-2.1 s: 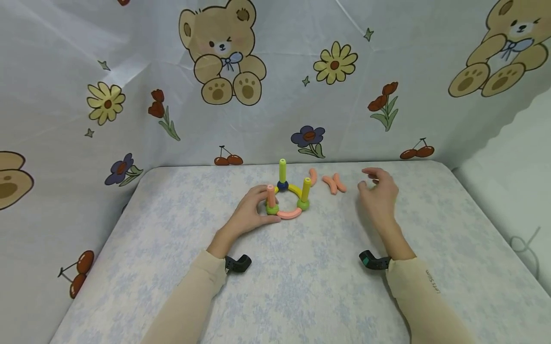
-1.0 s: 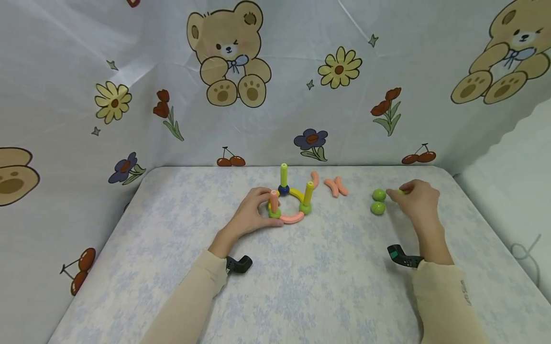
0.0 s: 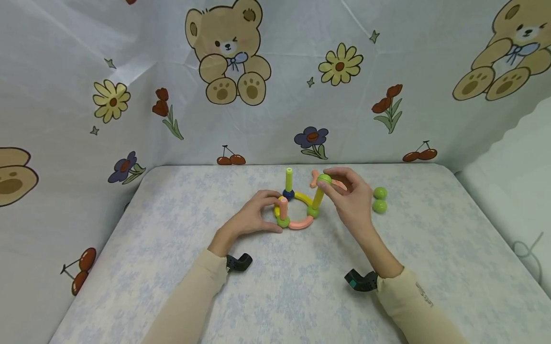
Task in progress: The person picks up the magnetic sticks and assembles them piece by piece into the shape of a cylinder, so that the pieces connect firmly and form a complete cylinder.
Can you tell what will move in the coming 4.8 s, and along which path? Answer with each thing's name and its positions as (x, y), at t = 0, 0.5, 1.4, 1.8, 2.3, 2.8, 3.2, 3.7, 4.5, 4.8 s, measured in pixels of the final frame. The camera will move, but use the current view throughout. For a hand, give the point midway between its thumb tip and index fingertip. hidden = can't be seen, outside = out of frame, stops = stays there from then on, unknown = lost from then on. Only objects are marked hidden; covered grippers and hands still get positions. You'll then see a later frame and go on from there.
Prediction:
magnetic stick frame with ring base: (296, 208) (295, 209) (286, 198) (288, 199) (290, 199) stops
green magnetic ball: (324, 181) (323, 179) (307, 161) (307, 158) (307, 156) (295, 153) (285, 152) (281, 154) stops
left hand: (286, 221) (286, 221) (282, 214) (283, 211) (283, 210) (276, 204) (281, 207) stops
right hand: (327, 178) (317, 186) (305, 205) (300, 206) (302, 204) (306, 205) (309, 203) (330, 194) (385, 185) (382, 186)

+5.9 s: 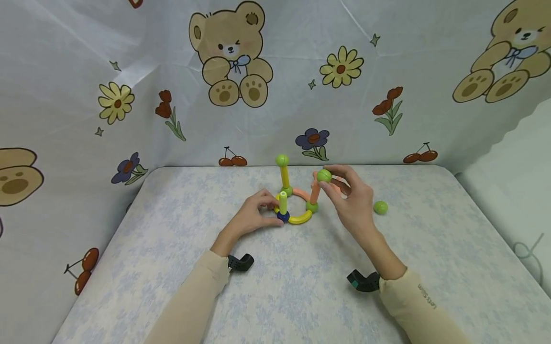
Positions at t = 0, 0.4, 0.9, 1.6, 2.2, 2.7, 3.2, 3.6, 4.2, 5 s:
magnetic stick frame with ring base: (297, 204) (298, 206) (295, 208) (295, 213) stops
green magnetic ball: (282, 161) (283, 161) (284, 162) (291, 165) (299, 168) (301, 169) (302, 169) (302, 170) (300, 177) (300, 178)
green magnetic ball: (324, 177) (320, 178) (319, 183) (319, 195) (319, 201) (319, 203) stops
pink curved magnetic stick: hidden hidden hidden (343, 184) (349, 194) (338, 177) (322, 179) (317, 179) (317, 185) (318, 184)
right hand: (328, 177) (325, 179) (338, 173) (347, 193) (354, 192) (345, 178) (330, 180) (325, 182) (325, 181) (321, 195)

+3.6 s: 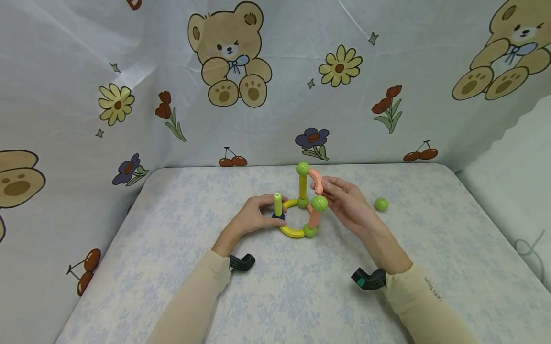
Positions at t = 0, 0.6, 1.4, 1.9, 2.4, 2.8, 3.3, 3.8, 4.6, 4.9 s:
green magnetic ball: (302, 169) (300, 177) (300, 177) (300, 177) (296, 173) (294, 172) (282, 176) (276, 181) stops
green magnetic ball: (319, 204) (321, 204) (322, 204) (322, 204) (326, 193) (329, 183) (320, 182) (314, 180) stops
pink curved magnetic stick: (317, 179) (317, 184) (318, 184) (318, 184) (315, 175) (313, 169) (301, 170) (295, 172) stops
left hand: (289, 218) (289, 218) (289, 219) (290, 219) (289, 217) (287, 211) (283, 197) (284, 202) (288, 207) (292, 217)
right hand: (325, 181) (325, 180) (321, 195) (315, 232) (316, 219) (320, 212) (311, 210) (308, 208) (312, 205) (329, 199)

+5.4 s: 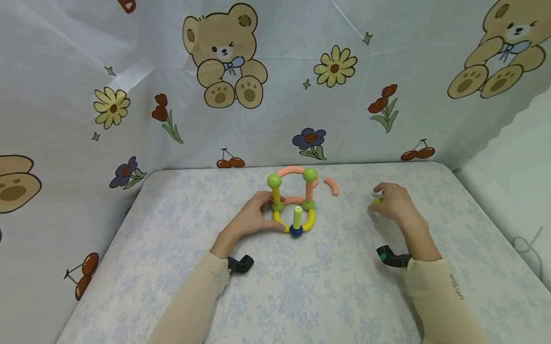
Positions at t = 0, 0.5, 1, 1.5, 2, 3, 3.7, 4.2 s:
green magnetic ball: (377, 202) (366, 196) (339, 187) (306, 199) (300, 201) stops
pink curved magnetic stick: (332, 185) (332, 185) (332, 185) (332, 185) (332, 185) (329, 182) (335, 199) (334, 211)
right hand: (376, 199) (366, 195) (340, 188) (307, 201) (301, 202) (332, 193) (342, 198) (334, 207)

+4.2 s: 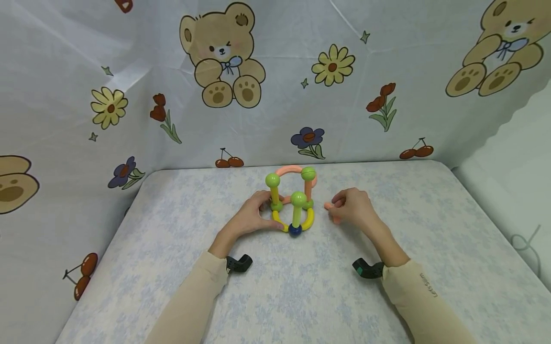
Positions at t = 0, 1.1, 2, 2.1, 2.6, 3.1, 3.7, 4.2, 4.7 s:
green magnetic ball: (308, 174) (308, 173) (308, 174) (308, 174) (307, 172) (293, 164) (286, 161) stops
green magnetic ball: (299, 199) (298, 199) (297, 202) (297, 202) (298, 202) (309, 188) (310, 182) stops
pink curved magnetic stick: (289, 169) (290, 169) (289, 169) (289, 169) (288, 168) (278, 168) (273, 168) stops
pink curved magnetic stick: (332, 210) (315, 193) (313, 191) (313, 191) (313, 188) (309, 171) (303, 166) stops
right hand: (333, 206) (320, 187) (316, 185) (318, 184) (304, 223) (308, 214) (310, 207) stops

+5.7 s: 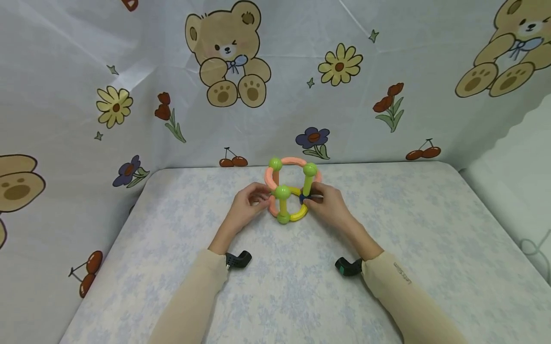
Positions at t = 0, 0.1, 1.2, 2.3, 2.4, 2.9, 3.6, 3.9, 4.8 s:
green magnetic ball: (282, 192) (286, 194) (299, 199) (301, 198) (300, 198) (301, 197) (303, 185) (305, 177) (307, 173)
green magnetic ball: (275, 163) (273, 167) (270, 177) stops
green magnetic ball: (310, 170) (308, 168) (303, 166) (302, 166) (302, 166) (301, 167) (291, 159) (286, 155) (285, 152)
pink curved magnetic stick: (269, 179) (270, 182) (278, 194) (280, 195) (279, 195) (279, 195) (282, 188) (286, 184) (288, 180)
pink curved magnetic stick: (294, 161) (291, 161) (284, 165) (284, 166) (283, 166) (283, 167) (275, 162) stops
pink curved magnetic stick: (319, 176) (319, 176) (318, 188) (313, 181) (313, 181) (311, 182) (305, 168) (302, 161) (301, 157)
right hand: (307, 196) (306, 195) (324, 188) (314, 181) (312, 181) (313, 198) (300, 212) (303, 203) (295, 202)

